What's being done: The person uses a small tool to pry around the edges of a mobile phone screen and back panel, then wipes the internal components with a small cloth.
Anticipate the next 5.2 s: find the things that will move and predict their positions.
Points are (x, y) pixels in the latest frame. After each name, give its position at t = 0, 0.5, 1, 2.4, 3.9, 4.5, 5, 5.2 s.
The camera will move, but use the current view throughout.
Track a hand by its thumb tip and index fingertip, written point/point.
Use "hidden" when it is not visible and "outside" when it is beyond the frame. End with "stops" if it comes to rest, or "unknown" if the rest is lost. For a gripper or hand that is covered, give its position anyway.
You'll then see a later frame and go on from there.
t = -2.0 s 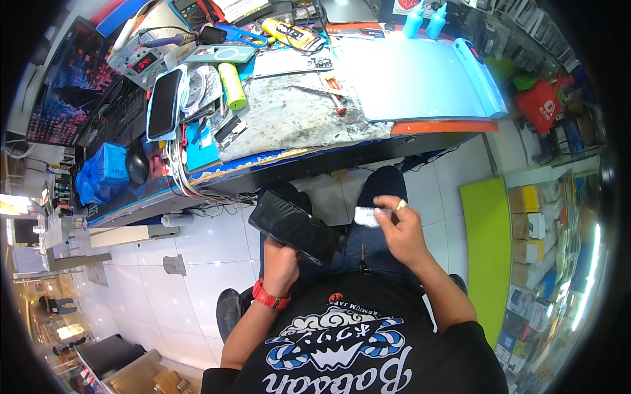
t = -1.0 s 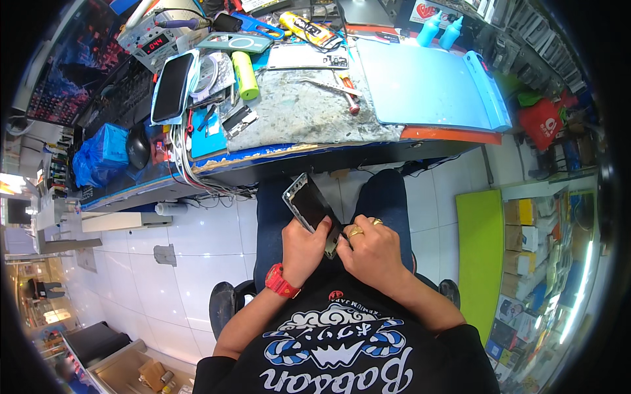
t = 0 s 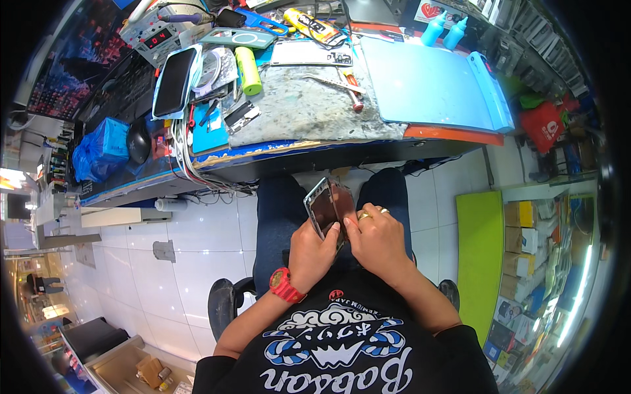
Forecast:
phone body with silver frame: (321, 212) (323, 217) (328, 230) (329, 229) (299, 227) (306, 227) stops
copper-backed phone screen panel: (342, 207) (357, 212) (366, 220) (366, 218) (395, 195) stops
left hand: (336, 226)/(333, 220) (338, 230)/(335, 223) (341, 241)/(341, 231) (341, 239)/(343, 227) (310, 237)/(309, 222) (315, 234)/(315, 219) (311, 235)/(315, 219) (309, 234)/(311, 218)
right hand: (349, 221)/(360, 224) (363, 220)/(374, 226) (370, 223)/(372, 226) (371, 219)/(362, 218) (400, 198)/(394, 197) (399, 200)/(390, 199) (394, 202)/(384, 200) (397, 197)/(386, 196)

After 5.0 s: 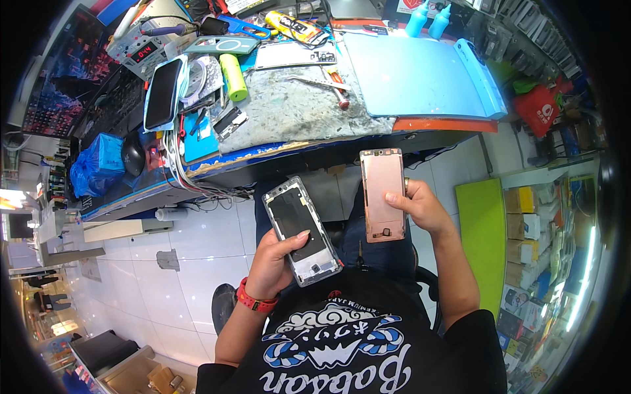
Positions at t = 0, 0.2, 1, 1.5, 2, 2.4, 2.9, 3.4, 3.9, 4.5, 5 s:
phone body with silver frame: (302, 230) (299, 229) (265, 234) (264, 233) (257, 232) (257, 231) (255, 223) (262, 230) (260, 235) (259, 232) (260, 228)
copper-backed phone screen panel: (384, 195) (386, 191) (397, 159) (367, 13) (362, 9) (362, 11) (355, 10) stops
small white cloth: hidden hidden hidden hidden hidden hidden (369, 7) (306, 101) (298, 116) stops
left hand: (306, 236)/(309, 220) (304, 234)/(306, 218) (273, 240)/(273, 227) (273, 240)/(272, 227) (264, 239)/(265, 228) (266, 239)/(266, 226) (264, 230)/(264, 220) (272, 239)/(274, 228) (269, 244)/(272, 232) (270, 241)/(271, 231) (265, 237)/(265, 227)
right hand: (388, 197)/(378, 196) (390, 192)/(380, 191) (405, 154)/(392, 155) (361, 4)/(363, 13) (356, 2)/(368, 6) outside outside (323, 109)/(324, 106) (320, 132)/(318, 129) (338, 91)/(336, 88) (351, 83)/(351, 81)

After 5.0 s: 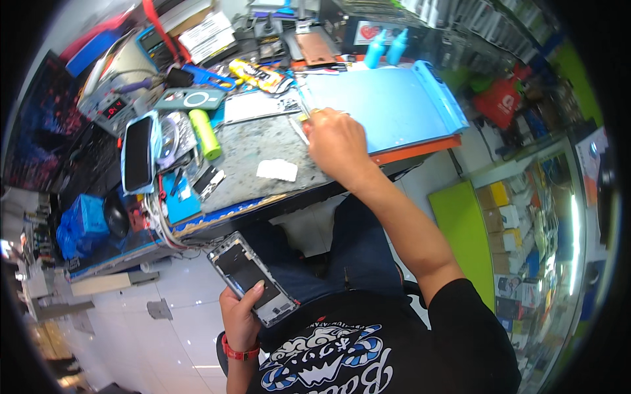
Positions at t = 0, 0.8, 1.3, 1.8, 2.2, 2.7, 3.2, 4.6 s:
phone body with silver frame: (252, 278) (248, 284) (250, 280) (249, 280) (249, 284) (254, 286) (258, 286) (268, 261)
metal tweezers: (298, 130) (317, 129) (317, 129) hidden hidden hidden hidden hidden
left hand: (260, 286)/(258, 276) (254, 288)/(250, 279) (256, 286)/(252, 277) (259, 287)/(257, 278) (260, 291)/(260, 280) (265, 293)/(268, 284) (268, 292)/(271, 284) (277, 266)/(278, 257)
right hand: (319, 129)/(318, 126) (419, 64)/(416, 60) (425, 69)/(420, 60) (299, 142)/(317, 127) (306, 127)/(308, 116) (319, 131)/(313, 116) (324, 76)/(323, 66) (289, 176)/(293, 163)

